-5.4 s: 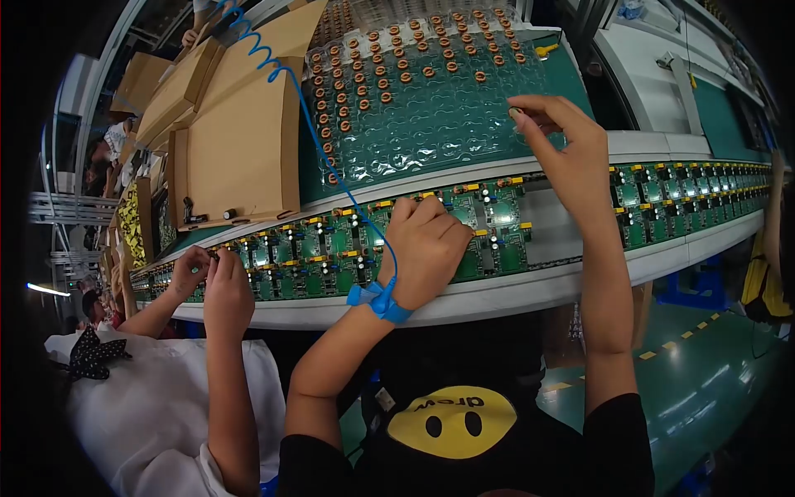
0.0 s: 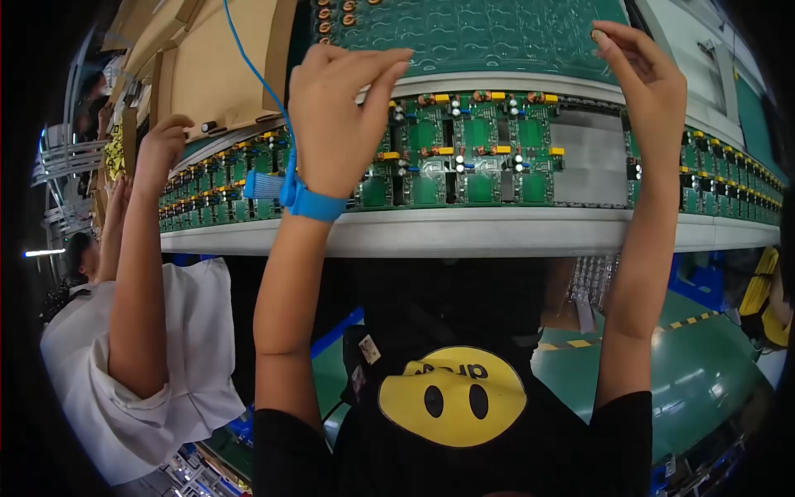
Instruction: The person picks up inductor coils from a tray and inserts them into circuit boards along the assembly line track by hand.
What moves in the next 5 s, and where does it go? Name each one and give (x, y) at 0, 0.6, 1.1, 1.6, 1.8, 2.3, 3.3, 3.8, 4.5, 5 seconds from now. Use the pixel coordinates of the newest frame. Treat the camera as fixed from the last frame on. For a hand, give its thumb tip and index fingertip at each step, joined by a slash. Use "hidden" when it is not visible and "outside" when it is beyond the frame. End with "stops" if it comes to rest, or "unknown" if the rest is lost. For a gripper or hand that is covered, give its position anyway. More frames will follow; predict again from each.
copper inductor coil: hidden (565, 122) (548, 127) (540, 143) (541, 142) (540, 142) (538, 145) (538, 148) hidden hidden
left hand: (400, 72)/(407, 58) (364, 20)/(365, 3) (373, 2)/outside (371, 2)/outside outside outside unknown

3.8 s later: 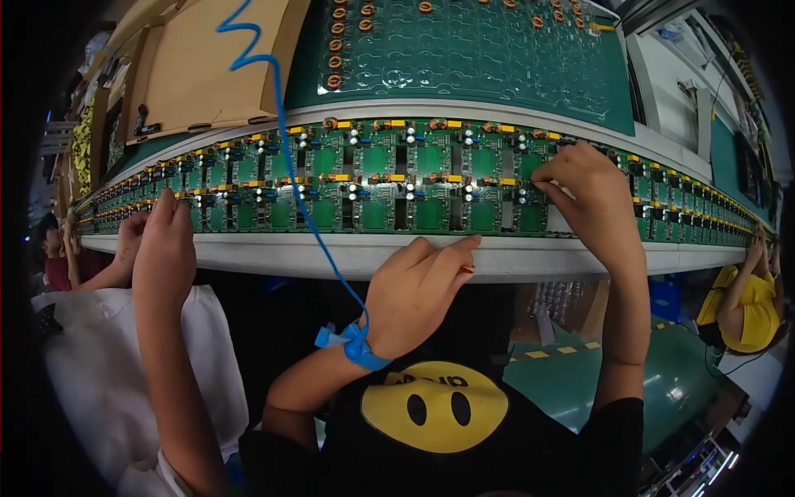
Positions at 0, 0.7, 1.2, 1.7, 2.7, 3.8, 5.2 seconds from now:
copper inductor coil: (468, 267) (473, 256) (477, 252) (480, 259) (484, 195) (571, 140) (574, 140)
copper inductor coil: (537, 22) (537, 22) (537, 22) (537, 22) hidden (690, 107) (679, 105)
left hand: (460, 274)/(462, 263) (472, 266)/(465, 255) (478, 261)/(469, 251) (481, 270)/(479, 252) (491, 205)/(489, 185) (578, 139)/(583, 135) (582, 139)/(588, 138)
right hand: (548, 185)/(543, 175) (659, 207)/(659, 186) (637, 202)/(643, 190) (625, 253)/(637, 233) (559, 31)/(563, 15) (671, 100)/(684, 95) (668, 108)/(677, 103)

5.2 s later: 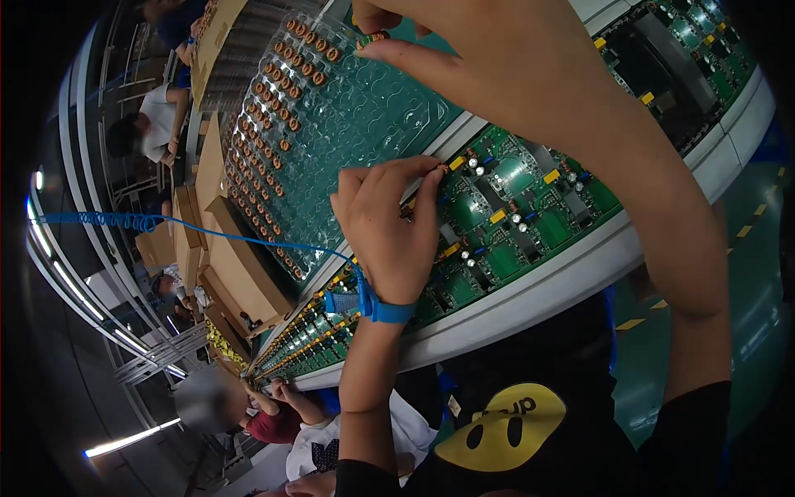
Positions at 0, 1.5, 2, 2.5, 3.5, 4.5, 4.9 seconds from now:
copper inductor coil: (442, 168) (446, 170) (356, 256) hidden hidden hidden hidden
copper inductor coil: (373, 39) (377, 42) (377, 21) (364, 239) (465, 226) (459, 235) (459, 238)
copper inductor coil: hidden hidden hidden (278, 227) (402, 344) stops
left hand: (431, 175)/(435, 167) (437, 179)/(438, 169) (295, 228)/(290, 219) (282, 231)/(275, 228) (404, 346)/(387, 343) (405, 341)/(389, 338) (404, 341)/(389, 336)
right hand: (420, 24)/outside (436, 15)/outside (394, 28)/(383, 9) (382, 231)/(361, 211) (478, 220)/(467, 212) (474, 228)/(460, 222) (475, 228)/(461, 225)

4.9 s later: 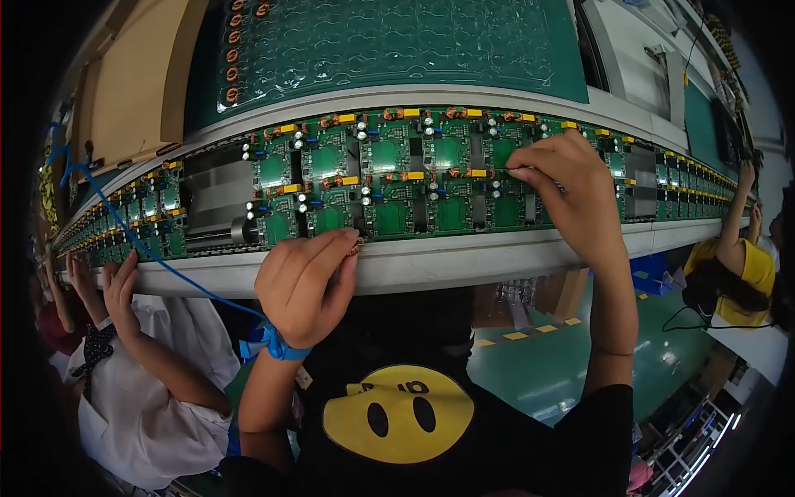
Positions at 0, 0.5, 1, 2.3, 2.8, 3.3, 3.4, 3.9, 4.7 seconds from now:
copper inductor coil: (511, 170) (513, 168) (513, 168) (510, 176) (529, 175) hidden hidden hidden hidden
copper inductor coil: (356, 245) (362, 242) (363, 236) (448, 260) (502, 281) (495, 268) (467, 258) (458, 200) (570, 121)
copper inductor coil: outside outside outside outside outside outside outside (578, 45) (585, 46)
left hand: (344, 252)/(350, 234) (350, 249)/(356, 231) (350, 244)/(357, 226) (431, 277)/(441, 268) (483, 291)/(505, 282) (479, 276)/(501, 260) (462, 270)/(465, 239) (447, 212)/(443, 176) (562, 120)/(572, 115)
right hand: (523, 172)/(519, 162) (522, 170)/(520, 160) (526, 172)/(522, 160) (525, 178)/(523, 171) (539, 182)/(537, 165) outside outside (593, 51)/(609, 33) (650, 80)/(663, 76)

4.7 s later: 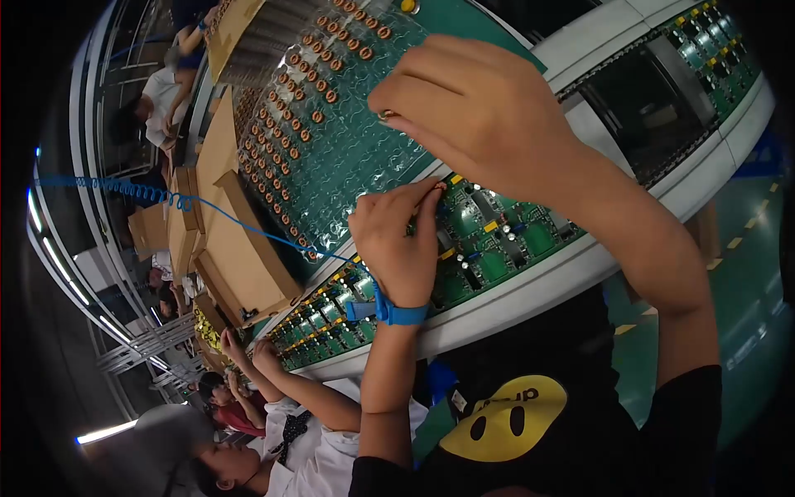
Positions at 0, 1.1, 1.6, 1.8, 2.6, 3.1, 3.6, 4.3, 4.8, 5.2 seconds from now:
copper inductor coil: (385, 117) (370, 123) (374, 118) (373, 117) (375, 118) (371, 123) (371, 121) (370, 126) (377, 118) (434, 86)
left hand: (433, 193)/(435, 183) (434, 190)/(436, 179) (436, 194)/(436, 184) (438, 195)/(437, 187) (430, 195)/(434, 184) (430, 196)/(435, 185) (433, 197)/(435, 184) (434, 197)/(436, 184) (438, 197)/(440, 189) (392, 203)/(388, 193)
right hand: (400, 117)/(391, 104) (407, 122)/(395, 110) (404, 118)/(398, 111) (404, 118)/(394, 109) (404, 114)/(392, 101) (404, 106)/(393, 94) (404, 109)/(392, 93) (409, 108)/(394, 90) (408, 111)/(393, 93) (392, 133)/(370, 118)

